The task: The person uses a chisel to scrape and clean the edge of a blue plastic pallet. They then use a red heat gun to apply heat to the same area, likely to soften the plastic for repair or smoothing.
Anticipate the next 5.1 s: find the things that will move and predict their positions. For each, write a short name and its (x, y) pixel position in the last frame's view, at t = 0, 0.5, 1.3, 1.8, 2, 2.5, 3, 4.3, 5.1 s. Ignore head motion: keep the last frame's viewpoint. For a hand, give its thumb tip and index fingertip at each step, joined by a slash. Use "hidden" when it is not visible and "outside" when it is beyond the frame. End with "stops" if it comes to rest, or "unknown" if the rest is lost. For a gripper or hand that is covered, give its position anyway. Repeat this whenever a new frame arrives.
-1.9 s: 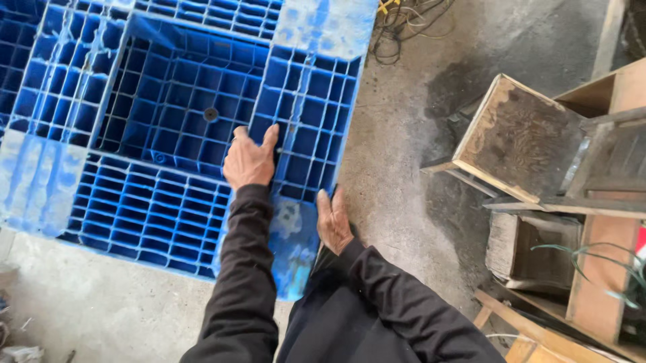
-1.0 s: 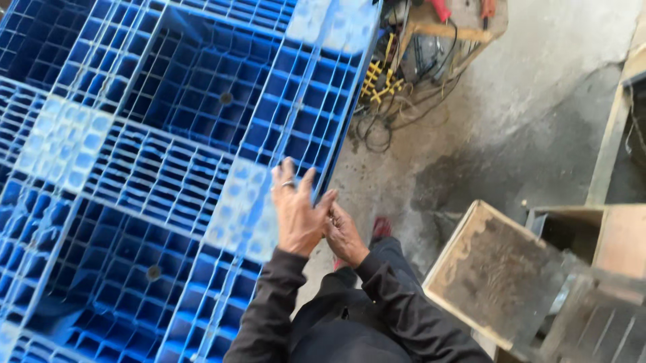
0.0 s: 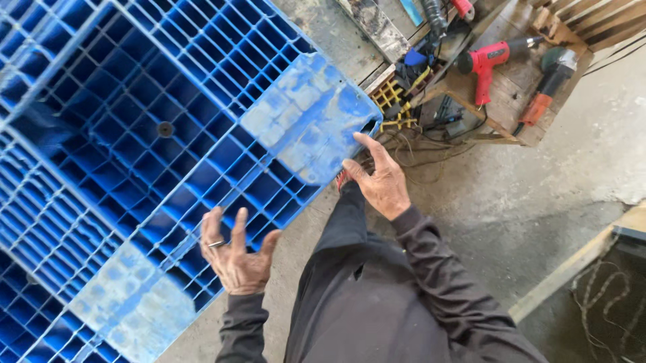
orange-handled screwdriver: hidden hidden hidden hidden hidden outside outside outside (410, 182)
left hand: (281, 232)/(242, 210) (251, 104)/(231, 131) (245, 108)/(208, 120) (352, 127)/(334, 102) (351, 127)/(335, 104) (350, 121)/(335, 101) (350, 121)/(334, 101) (360, 68)/(355, 54) (361, 111)/(378, 94)
right hand: (346, 162)/(357, 133) (360, 146)/(364, 121) (376, 148)/(372, 137) (374, 146)/(368, 135) (370, 150)/(376, 144) (369, 145)/(373, 138) (369, 149)/(366, 140) outside (446, 248)/(443, 214)

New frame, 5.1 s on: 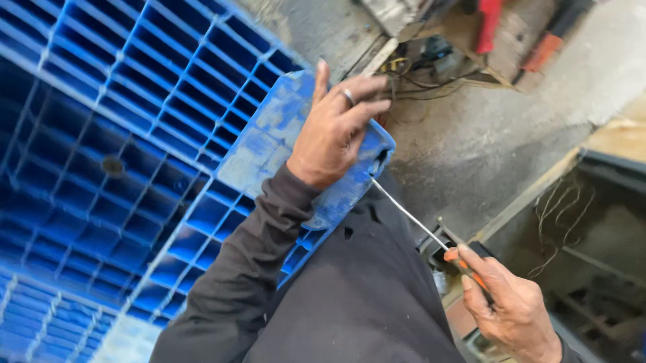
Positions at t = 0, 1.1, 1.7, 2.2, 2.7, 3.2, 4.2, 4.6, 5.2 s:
orange-handled screwdriver: (436, 239) (389, 246) (404, 258) (382, 254) (380, 247) (376, 252) (381, 255) (391, 261) (401, 249)
left hand: (362, 122)/(386, 104) (375, 111)/(393, 91) (386, 120)/(394, 106) (386, 118)/(391, 107) (388, 129)/(388, 125) (379, 154)/(388, 139) (368, 165)/(387, 144) (373, 158)/(382, 145) (372, 187)/(386, 142)
right hand: (465, 281)/(464, 246) (391, 272)/(408, 254) (397, 258)/(405, 262) (369, 273)/(380, 253) (365, 268)/(376, 250) (356, 264)/(354, 252) (369, 286)/(375, 267) (378, 283)/(382, 267) (385, 265)/(391, 257)

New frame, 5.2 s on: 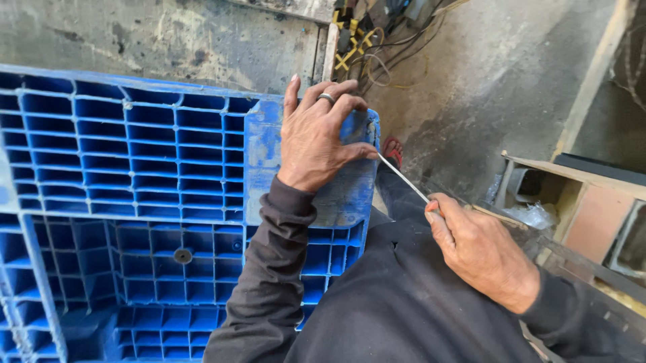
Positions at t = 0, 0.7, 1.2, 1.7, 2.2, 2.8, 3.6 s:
orange-handled screwdriver: (421, 196) (396, 196) (411, 193) (413, 186) (440, 180) (417, 124) (394, 107)
left hand: (375, 155)/(362, 108) (370, 158)/(368, 111) (373, 135)/(368, 124) (377, 137)/(359, 118) (369, 124)/(346, 85) (353, 125)/(310, 106) (360, 129)/(302, 112)
right hand: (430, 219)/(432, 209) (412, 219)/(412, 201) (428, 225)/(430, 206) (428, 209)/(428, 183) (464, 211)/(466, 182) (455, 139)/(440, 120) (421, 110)/(405, 99)

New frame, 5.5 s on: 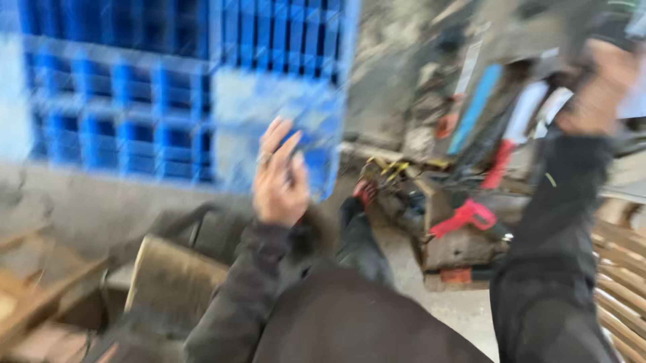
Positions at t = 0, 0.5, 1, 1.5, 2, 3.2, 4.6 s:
soldering iron with green and black handle: (612, 25) (438, 251) (399, 252) (376, 251) (379, 246) (376, 250) (382, 236)
left hand: (296, 157)/(298, 137) (296, 180)/(299, 152) (306, 194)/(297, 126) (310, 190)/(299, 127) (311, 188)/(301, 125) (314, 186)/(304, 122) (308, 183)/(298, 119)
right hand: (593, 0)/(585, 7) (415, 300)/(417, 271) (389, 301)/(401, 276) (388, 295)/(402, 263) (391, 284)/(404, 253) (391, 291)/(406, 257) (398, 275)/(405, 243)

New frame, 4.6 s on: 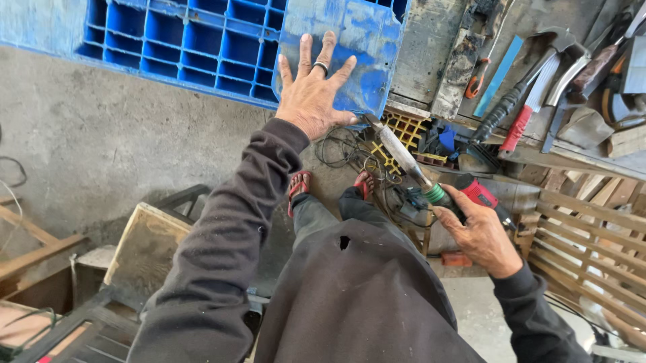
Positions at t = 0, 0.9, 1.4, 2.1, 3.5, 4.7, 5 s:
soldering iron with green and black handle: (421, 179) (414, 188) (414, 191) (398, 203) (403, 207) (397, 206) (394, 205)
left hand: (355, 124)/(353, 59) (354, 124)/(353, 58) (356, 125)/(354, 59) (364, 130)/(369, 64) (353, 141)/(362, 126) (349, 137)/(362, 128) (349, 137)/(362, 128)
right hand: (436, 213)/(442, 187) (428, 221)/(430, 205) (424, 224)/(432, 204) (398, 239)/(418, 214) (407, 244)/(423, 220) (400, 242)/(419, 218) (394, 242)/(417, 218)

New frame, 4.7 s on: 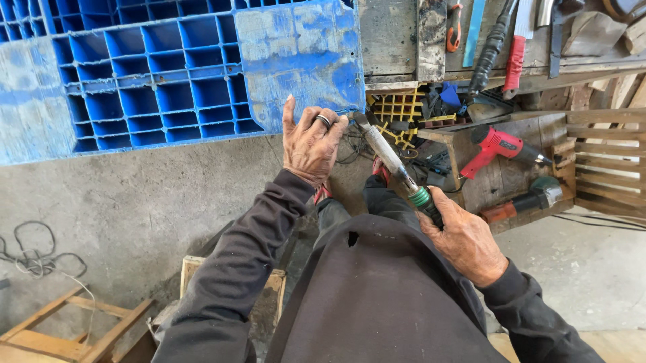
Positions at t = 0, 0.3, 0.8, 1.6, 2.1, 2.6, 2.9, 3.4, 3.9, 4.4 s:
soldering iron with green and black handle: (406, 182) (403, 182) (403, 191) (393, 193) (370, 206) (366, 206) (344, 211) (304, 206) (289, 193) (283, 196)
left hand: (336, 131)/(345, 118) (336, 132)/(345, 118) (336, 131)/(346, 117) (337, 135)/(346, 120) (332, 137)/(346, 122) (331, 130)/(340, 126) (329, 136)/(338, 133) (328, 130)/(341, 136) stops
right hand: (421, 217)/(432, 187) (415, 218)/(430, 187) (412, 225)/(418, 204) (398, 228)/(403, 209) (370, 240)/(368, 224) (369, 237)/(367, 221) (341, 246)/(344, 230) (290, 235)/(296, 221) (267, 219)/(271, 207) (262, 224)/(264, 207)

